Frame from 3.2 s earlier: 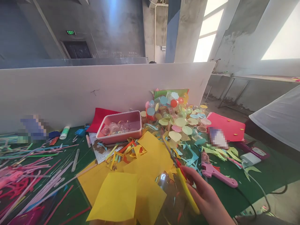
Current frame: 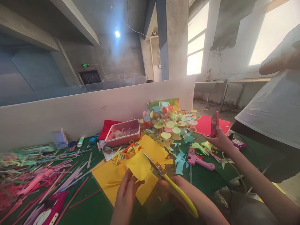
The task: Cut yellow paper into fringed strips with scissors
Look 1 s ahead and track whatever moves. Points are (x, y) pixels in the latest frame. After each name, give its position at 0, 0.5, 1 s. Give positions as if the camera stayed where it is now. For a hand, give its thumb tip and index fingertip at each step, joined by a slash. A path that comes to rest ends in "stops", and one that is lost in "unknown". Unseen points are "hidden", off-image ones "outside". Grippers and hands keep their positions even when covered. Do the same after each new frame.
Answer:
left hand: (133, 173)/(135, 164) (137, 171)/(135, 165) (133, 173)/(132, 170)

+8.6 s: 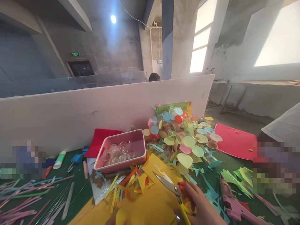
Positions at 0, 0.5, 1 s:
yellow-handled scissors: (179, 195) (188, 197) (200, 199)

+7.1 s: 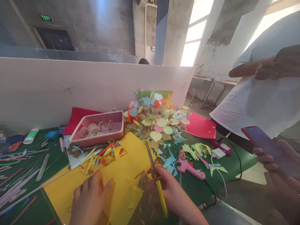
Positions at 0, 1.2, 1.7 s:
yellow-handled scissors: (155, 174) (150, 205) (146, 165)
large yellow paper sheet: hidden (91, 193) (83, 196)
right hand: (144, 187)/(148, 180) outside/(136, 203) (143, 176)/(148, 175)

